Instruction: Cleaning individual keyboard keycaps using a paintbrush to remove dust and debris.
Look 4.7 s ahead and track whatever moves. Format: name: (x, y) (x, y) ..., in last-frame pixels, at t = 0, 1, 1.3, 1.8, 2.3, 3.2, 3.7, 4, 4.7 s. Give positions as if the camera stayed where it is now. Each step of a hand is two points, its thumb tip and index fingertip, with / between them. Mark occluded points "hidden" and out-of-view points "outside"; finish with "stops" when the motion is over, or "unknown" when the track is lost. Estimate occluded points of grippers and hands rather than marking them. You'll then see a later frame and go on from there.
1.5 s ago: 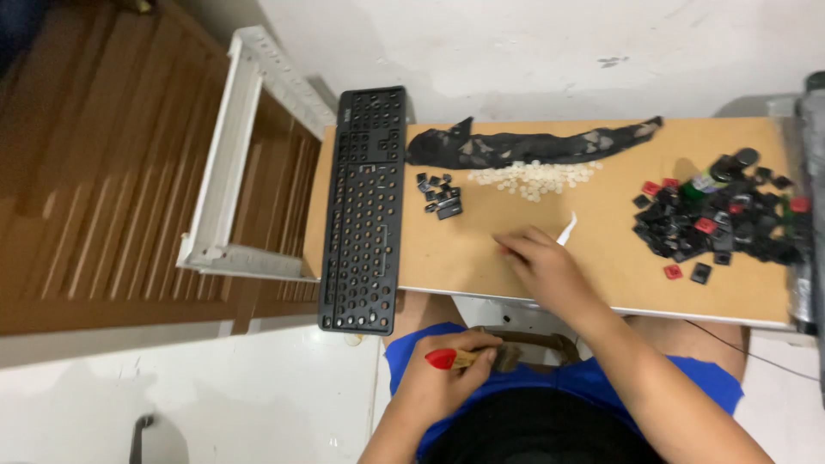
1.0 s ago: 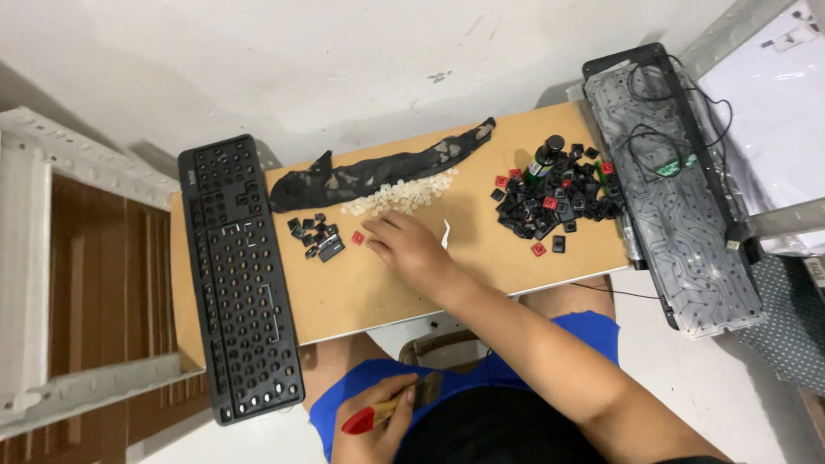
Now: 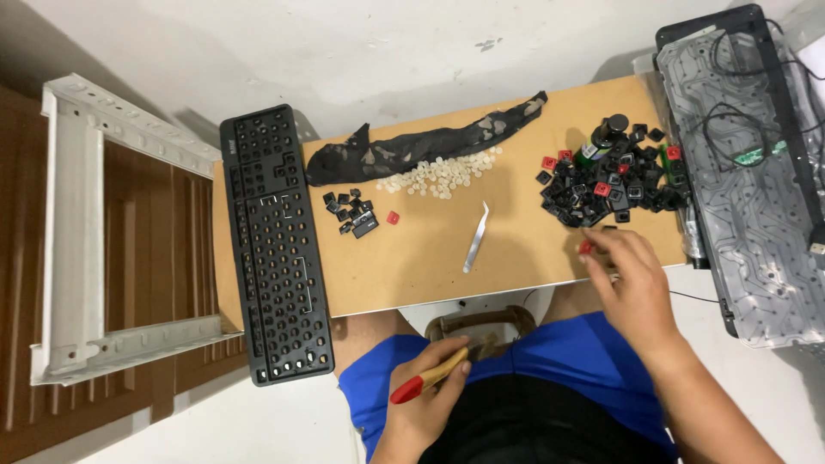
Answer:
wooden paintbrush with red tip: (445, 369) (452, 354) (460, 378) (468, 386) (455, 371) (470, 368) (478, 368) (464, 364) (457, 360)
red keycap: (585, 247) (531, 306) (516, 322) (518, 321) (520, 337) (517, 317) (515, 307) (515, 312) (522, 312)
left hand: (466, 363)/(467, 341) (476, 342)/(478, 324) (489, 367)/(492, 354) (495, 366)/(497, 346) (480, 357)/(483, 337) (496, 355)/(499, 330) (502, 355)/(502, 335) (487, 350)/(490, 334) (481, 346)/(482, 326)
right hand: (587, 257)/(589, 232) (520, 333)/(504, 321) (524, 329)/(514, 313) (528, 331)/(515, 314) (518, 345)/(514, 288) (534, 322)/(520, 290) (528, 314)/(515, 300) (529, 314)/(517, 302) (520, 326)/(516, 291)

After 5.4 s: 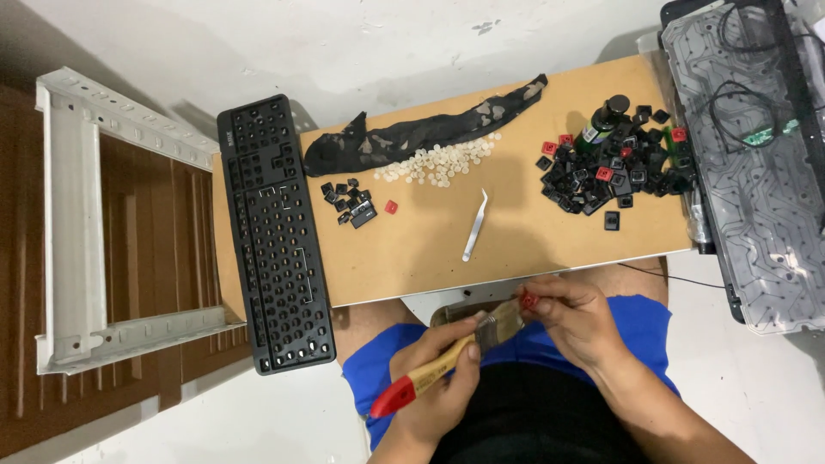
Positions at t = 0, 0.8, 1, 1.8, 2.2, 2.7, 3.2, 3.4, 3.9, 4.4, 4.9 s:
wooden paintbrush with red tip: (449, 358) (468, 359) (463, 354) (429, 362) (412, 373) (429, 358) (427, 359) (426, 366) (459, 381) (440, 388) (441, 378)
red keycap: (527, 299) (526, 303) (525, 304) (445, 267) (416, 245) (382, 219) stops
black keycap: (611, 220) (611, 220) (611, 220) (611, 220) (611, 220) (610, 218) (619, 230) (573, 273) (501, 327) (506, 326) (514, 335)
left hand: (475, 343)/(474, 324) (494, 343)/(496, 321) (490, 341)/(493, 324) (443, 358)/(444, 340) (431, 364)/(429, 347) (449, 351)/(450, 335) (447, 351)/(448, 335) (446, 358)/(451, 343) (479, 372)/(488, 336) (458, 375)/(458, 350) (463, 359)/(467, 339)
right hand: (539, 307)/(531, 288) (532, 316)/(522, 299) (535, 314)/(527, 294) (444, 276)/(438, 263) (373, 228)/(371, 219) (601, 230)/(609, 212) (606, 234)/(621, 226) (565, 288)/(563, 263) (507, 335)/(495, 313) (506, 338)/(497, 312) (510, 344)/(502, 319)

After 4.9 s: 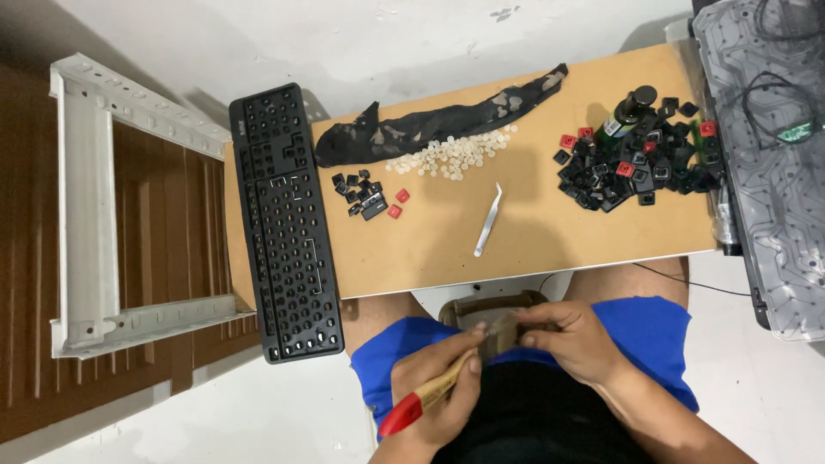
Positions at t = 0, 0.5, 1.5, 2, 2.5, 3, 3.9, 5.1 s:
wooden paintbrush with red tip: (451, 375) (454, 377) (451, 381) (437, 367) (440, 359) (463, 380) (463, 361) (400, 394)
black keycap: (525, 333) (535, 344) (509, 335) (519, 328) (514, 325) (509, 322) hidden hidden
left hand: (474, 357)/(479, 337) (478, 363)/(485, 344) (475, 374)/(491, 369) (459, 353)/(467, 336) (461, 347)/(470, 331) (488, 361)/(490, 343) (484, 344)/(488, 323) (412, 383)/(419, 361)
right hand: (522, 342)/(514, 316) (545, 352)/(530, 329) (515, 343)/(507, 325) (520, 334)/(511, 313) (517, 344)/(504, 305) (519, 328)/(513, 308) (524, 309)/(501, 294) (376, 241)/(354, 235)

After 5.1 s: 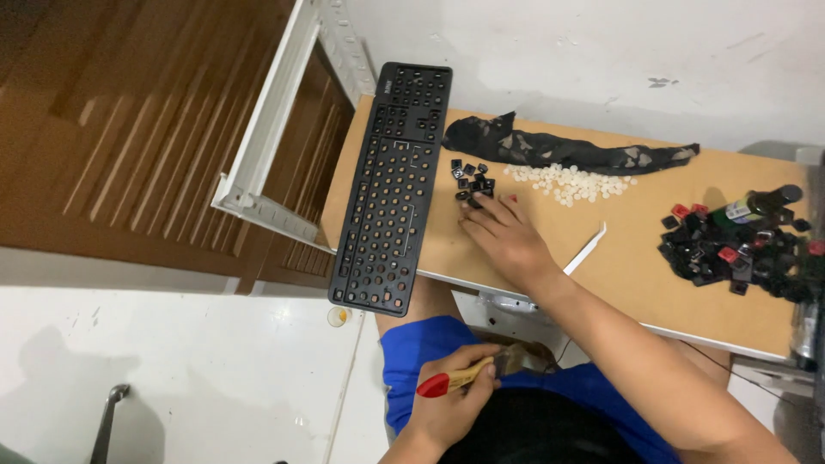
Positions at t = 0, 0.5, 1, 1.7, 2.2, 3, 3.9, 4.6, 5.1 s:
wooden paintbrush with red tip: (474, 372) (477, 364) (503, 362) (508, 359) (591, 360) (592, 370) (573, 350) (560, 350) (557, 343)
small black keycap: hidden hidden hidden (758, 273) hidden hidden (638, 353) (620, 348) (608, 345)
left hand: (493, 366)/(500, 350) (493, 352)/(497, 344) (523, 357)/(530, 345) (529, 355)/(535, 341) (621, 355)/(624, 335) (624, 366)/(625, 350) (598, 345)/(599, 330) (588, 343)/(592, 332) (583, 339)/(588, 328)
right hand: (481, 231)/(463, 219) (522, 228)/(512, 212) (756, 268)/(766, 254) (754, 284)/(756, 273) (630, 353)/(618, 339) (624, 364)/(620, 356) (641, 358)/(630, 351) (614, 357)/(610, 348) (609, 350)/(601, 334)

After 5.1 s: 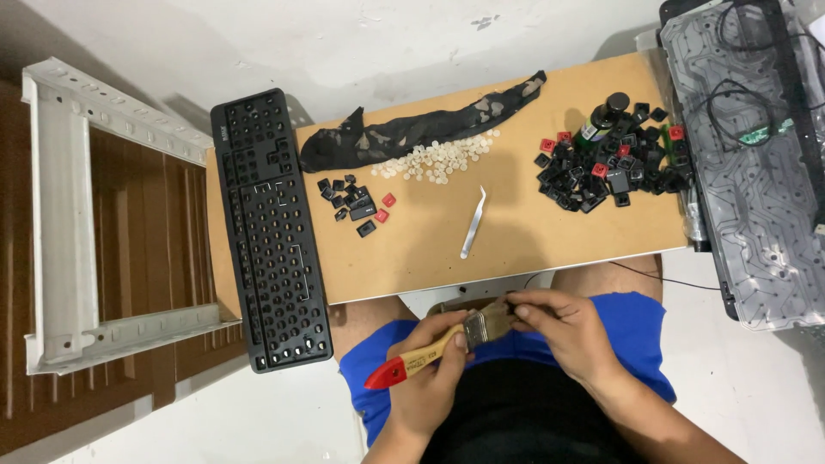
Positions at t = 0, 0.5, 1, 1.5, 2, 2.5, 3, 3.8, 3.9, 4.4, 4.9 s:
wooden paintbrush with red tip: (441, 347) (439, 349) (450, 350) (465, 366) (463, 354) (463, 362) (429, 373) (412, 355) (413, 353) (421, 342) (419, 343)
small black keycap: (513, 309) (512, 314) (516, 309) (520, 303) (525, 298) (526, 301) (459, 266) (344, 223) stops
left hand: (460, 333)/(468, 316) (460, 334)/(466, 313) (469, 337)/(477, 318) (491, 349)/(497, 325) (486, 338)/(477, 313) (485, 346)/(466, 324) (445, 363)/(448, 356) (429, 343)/(428, 330) (431, 340)/(431, 330) (438, 331)/(438, 321) (434, 331)/(435, 323)
right hand: (520, 310)/(510, 297) (514, 321)/(511, 307) (517, 327)/(510, 311) (522, 303)/(519, 311) (534, 299)/(535, 293) (531, 302)/(535, 294) (460, 277)/(462, 266) (379, 252)/(376, 243) (438, 244)/(440, 233) (615, 194)/(630, 182) (624, 192)/(635, 176)

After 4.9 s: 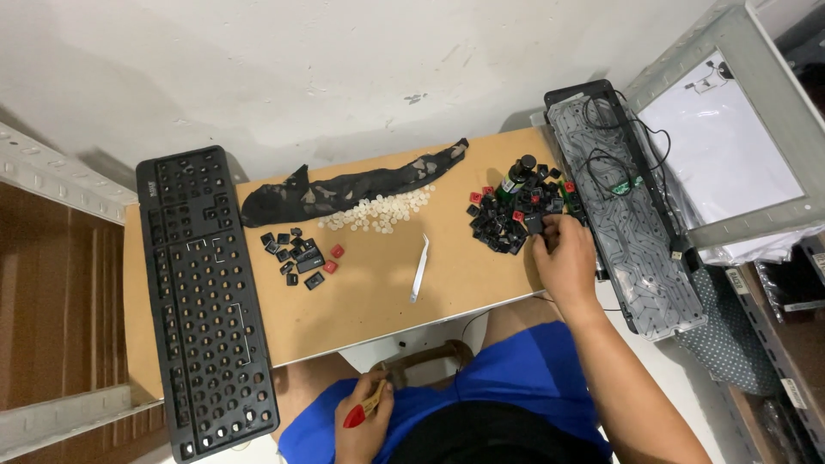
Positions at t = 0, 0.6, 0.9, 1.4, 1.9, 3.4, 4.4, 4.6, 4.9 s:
wooden paintbrush with red tip: (373, 401) (371, 402) (370, 402) (370, 410) (404, 369) (397, 414) (419, 438) (411, 432) (412, 447)
wide black keycap: (535, 224) (538, 222) (539, 226) (492, 284) (444, 348) (453, 374) (456, 364) (449, 370) (440, 381)
left hand: (388, 386)/(387, 378) (388, 387)/(387, 377) (387, 385)/(387, 377) (391, 390)/(393, 383) (429, 354)/(431, 345) (417, 390)/(420, 372) (441, 411)/(440, 400) (430, 409)/(432, 393) (435, 423)/(441, 415)
right hand: (541, 238)/(547, 224) (536, 230)/(541, 218) (550, 227)/(547, 221) (499, 298)/(509, 275) (457, 360)/(453, 311) (459, 385)/(438, 359) (464, 376)/(445, 356) (458, 381)/(439, 363) (452, 387)/(432, 373)

